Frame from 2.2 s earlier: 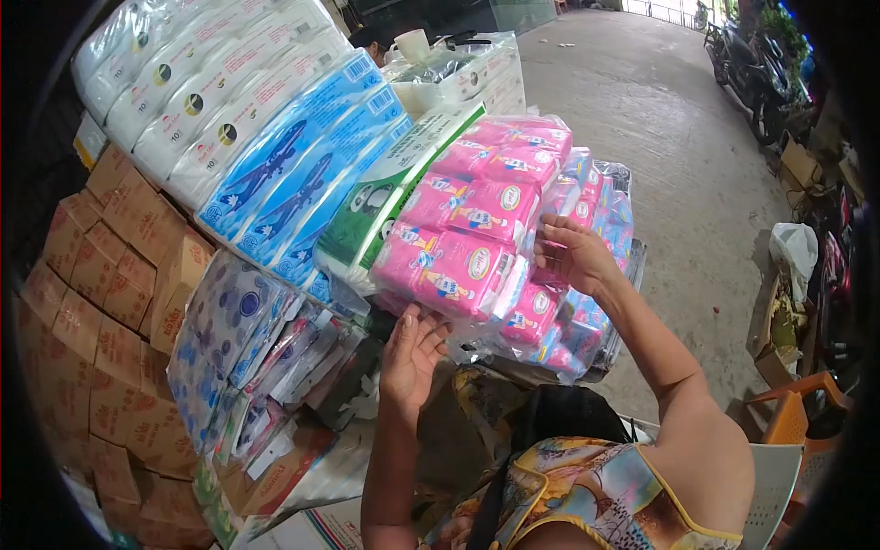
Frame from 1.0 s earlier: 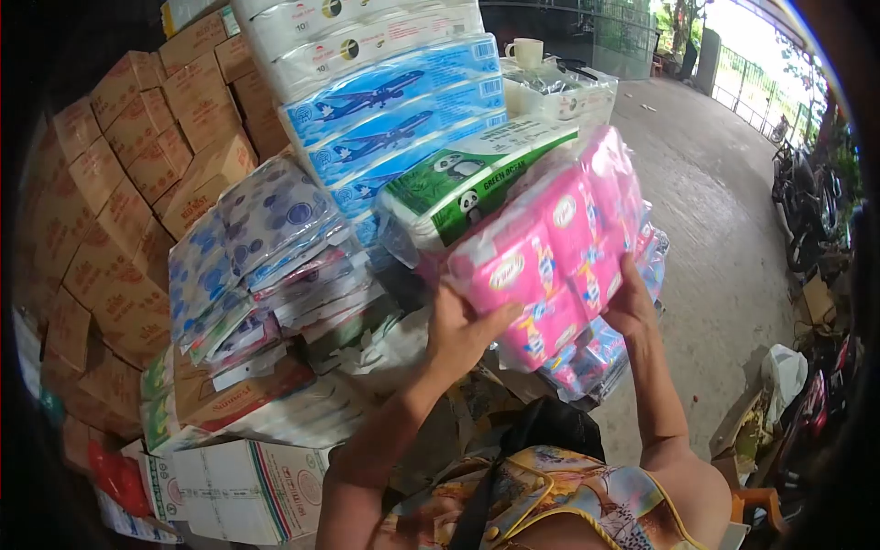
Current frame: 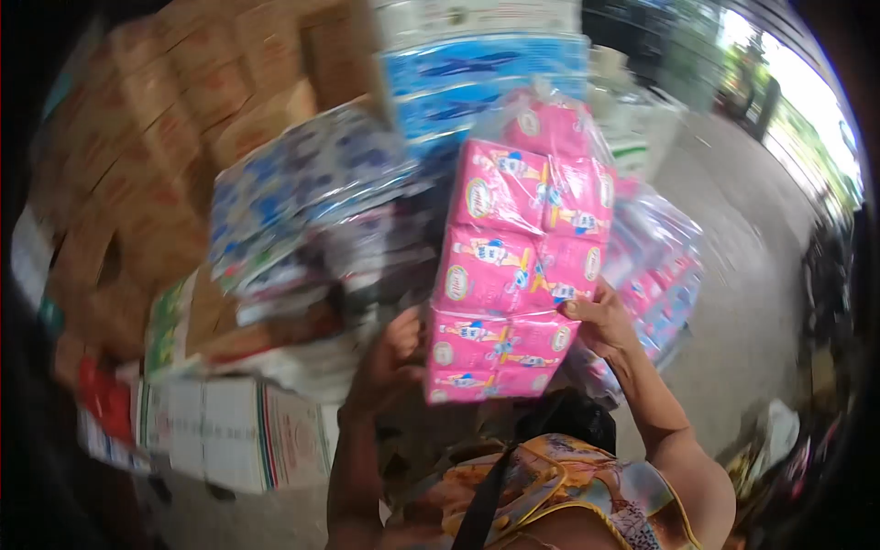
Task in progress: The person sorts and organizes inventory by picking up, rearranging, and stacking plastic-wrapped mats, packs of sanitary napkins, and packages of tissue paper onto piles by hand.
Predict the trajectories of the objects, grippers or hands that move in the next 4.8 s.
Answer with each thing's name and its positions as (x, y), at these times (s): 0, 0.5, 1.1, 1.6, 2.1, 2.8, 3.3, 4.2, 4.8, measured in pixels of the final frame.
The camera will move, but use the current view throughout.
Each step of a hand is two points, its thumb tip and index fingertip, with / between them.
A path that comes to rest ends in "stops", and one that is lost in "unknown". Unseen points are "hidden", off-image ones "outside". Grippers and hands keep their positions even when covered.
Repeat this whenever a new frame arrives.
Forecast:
pink sanitary napkin bundle: (523, 254) (376, 328) (252, 451) (190, 428) stops
loose bag of blue sanitary napkin packs: (643, 234) (643, 234) (643, 234) (643, 234) (643, 234) (643, 234) (622, 246) (578, 284) (561, 286)
left hand: (415, 375)/(419, 308) (406, 417)/(377, 389) (262, 495)/(260, 473) (187, 455)/(184, 440) (243, 404)/(250, 403) (447, 313)/(454, 312) (566, 251)/(562, 262) (492, 316)/(496, 306) (459, 339)/(466, 327)
right hand: (567, 307)/(562, 269) (482, 358)/(453, 309) (406, 367)/(397, 344) (421, 349)/(421, 333) (470, 327)/(472, 314) (689, 260)/(680, 261) (675, 257)/(654, 262) (677, 259)/(651, 259) (657, 253)/(644, 245)

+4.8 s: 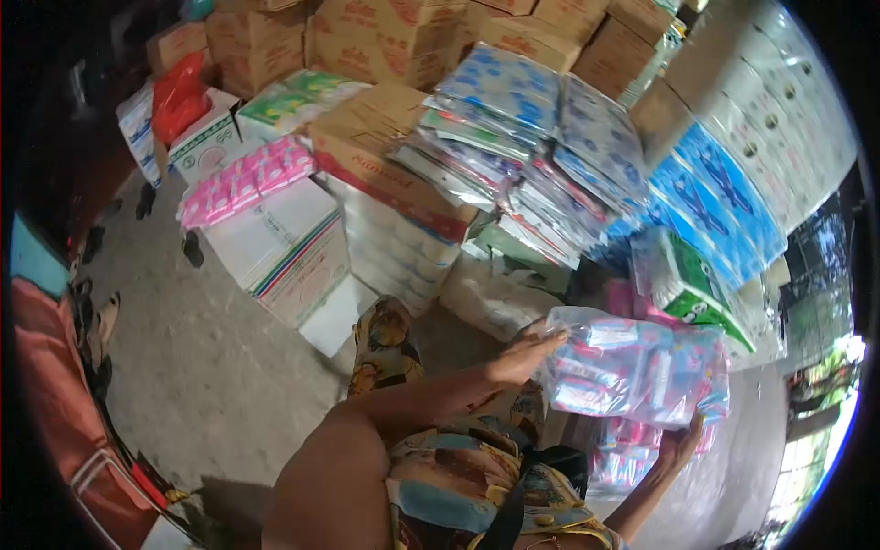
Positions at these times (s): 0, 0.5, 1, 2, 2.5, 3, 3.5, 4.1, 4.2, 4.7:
pink sanitary napkin bundle: (247, 181) (247, 181) (247, 181) (247, 181) (247, 181) (233, 177) (231, 167) (363, 180) stops
loose bag of blue sanitary napkin packs: (635, 368) (440, 271) (280, 221) (273, 226) (266, 222) (274, 211) stops
left hand: (560, 333)/(564, 330) (307, 295)/(318, 289) (209, 254)/(197, 259) (338, 218)/(331, 190) (319, 183)/(312, 170) (198, 209)/(184, 216) (216, 215)/(210, 221) (324, 217)/(325, 210) (414, 250)/(414, 239) (538, 368)/(543, 357)
right hand: (699, 411)/(696, 399) (536, 310)/(539, 288) (361, 245)/(359, 237) (536, 325)/(534, 323) (540, 327)/(537, 325) (552, 327)/(551, 328) (556, 337)/(549, 334) (643, 365)/(650, 350) (685, 383)/(692, 372) (705, 444)/(703, 439)

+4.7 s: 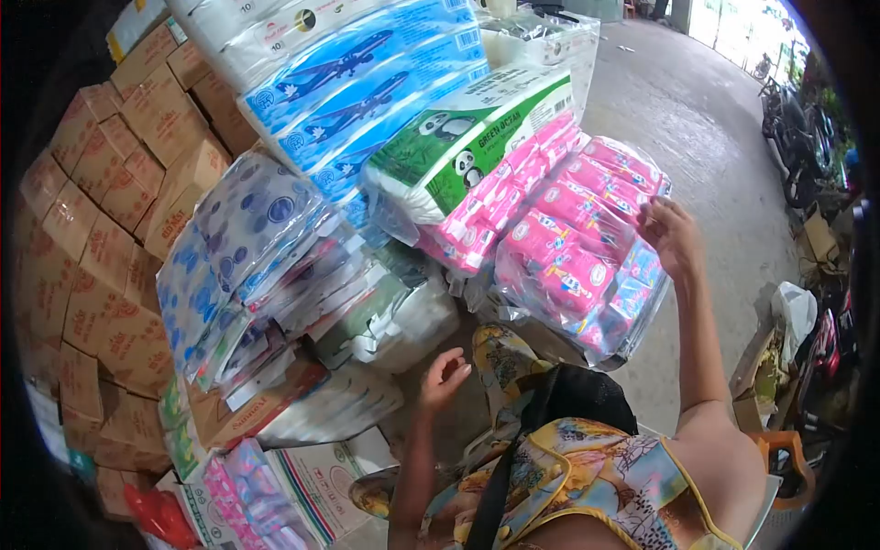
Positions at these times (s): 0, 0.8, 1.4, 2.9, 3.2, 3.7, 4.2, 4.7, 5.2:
loose bag of blue sanitary napkin packs: (268, 495) (268, 495) (268, 495) (268, 495) (268, 495) (268, 495) (268, 495) (271, 514) (274, 510)
green and white panda tissue pack: (472, 137) (469, 141) (491, 162) (300, 494) (290, 521) (224, 506) (226, 505) (218, 506) (218, 506)
left hand: (466, 369)/(461, 353) (427, 282)/(438, 280) (399, 248)/(422, 243) outside outside outside/(249, 546) outside (233, 502)/(229, 507) (421, 334)/(422, 323)
right hand: (657, 203)/(650, 197) (510, 93)/(559, 109) (551, 147)/(568, 140) (291, 482)/(287, 469) (270, 499)/(263, 489) (257, 498)/(256, 498) (348, 430)/(347, 418) (402, 356)/(396, 346) (620, 207)/(618, 191)

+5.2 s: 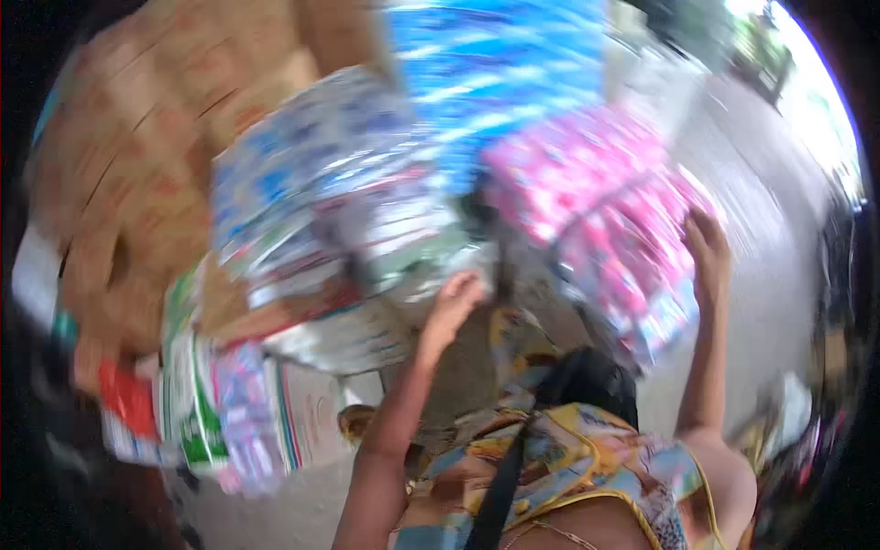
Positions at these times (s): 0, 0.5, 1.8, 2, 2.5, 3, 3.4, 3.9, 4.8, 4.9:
pink sanitary napkin bundle: (635, 247) (650, 239) (600, 223) (492, 239) (281, 424) (229, 423) (236, 413) (230, 409) stops
pink sanitary napkin bundle: (571, 165) (571, 165) (571, 165) (571, 165) (571, 165) (571, 165) (571, 165) (571, 165) (578, 148) (574, 151)
left hand: (478, 281)/(478, 274) (577, 264)/(568, 271) (534, 306)/(544, 275) (430, 389)/(427, 345) (300, 508)/(307, 487) (228, 468)/(235, 482) (242, 464)/(242, 481) (420, 326)/(416, 320) (488, 272)/(487, 269) (489, 265)/(489, 263)
right hand: (691, 224)/(690, 211) (705, 257)/(698, 266) (671, 228)/(662, 204) (587, 272)/(580, 218) (292, 436)/(280, 417) (290, 420)/(291, 406) (394, 337)/(391, 325) (649, 209)/(642, 210) (595, 129)/(586, 144) (593, 126)/(580, 144)

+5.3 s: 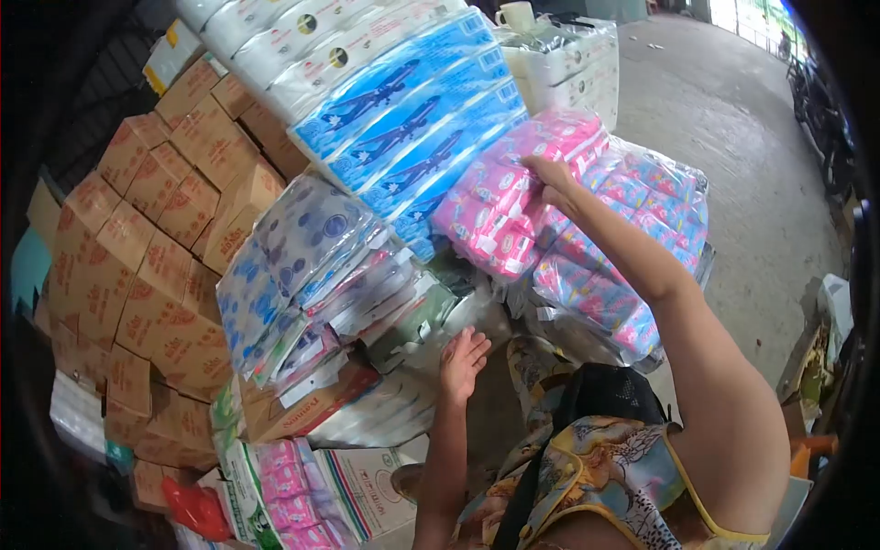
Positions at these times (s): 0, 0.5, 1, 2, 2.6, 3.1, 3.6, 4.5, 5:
pink sanitary napkin bundle: (516, 179) (465, 244) (333, 374) (273, 501) (265, 501) (276, 491) stops
pink sanitary napkin bundle: (525, 234) (525, 234) (525, 234) (525, 234) (525, 234) (525, 234) (527, 200) (521, 219) (486, 241)
left hand: (463, 332)/(473, 331) (425, 355)/(446, 317) (441, 473)/(436, 465) outside/(290, 545) outside (428, 381)/(421, 374) (474, 267)/(485, 277) (495, 288)/(497, 289) (463, 379)/(462, 357)
right hand: (521, 159)/(530, 164) (523, 222)/(510, 213) (428, 409)/(391, 362) (415, 461)/(414, 451) (496, 246)/(497, 252) (560, 190)/(558, 205) (540, 162)/(542, 171) (548, 198)/(544, 193) (550, 251)/(537, 226)

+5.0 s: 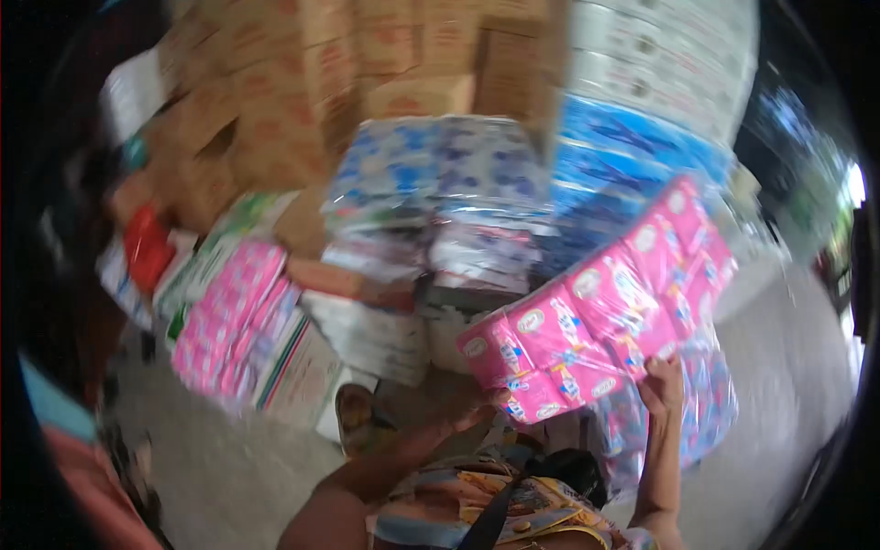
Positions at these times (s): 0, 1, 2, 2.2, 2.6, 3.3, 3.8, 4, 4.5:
pink sanitary napkin bundle: (605, 313) (157, 324) (292, 343) (518, 315) stops
blue and pink sanitary napkin bundle: (681, 406) (681, 406) (681, 406) (681, 406) (681, 406) (668, 410) (681, 397) (688, 365) (591, 378)
left hand: (502, 388)/(512, 371) (165, 380)/(175, 365) (174, 347)/(179, 335) (178, 342)/(168, 345) (280, 332)/(276, 323) (594, 398)/(582, 404) (594, 399)/(594, 397) (565, 391)/(575, 377) (447, 497)/(446, 485)
right hand: (650, 366)/(655, 342) (217, 285)/(214, 280) (493, 342)/(488, 330) (610, 340)/(608, 337) (718, 395)/(715, 396) (709, 422)/(707, 433) (712, 417)/(716, 409) (717, 409)/(725, 395) (695, 398)/(689, 352)

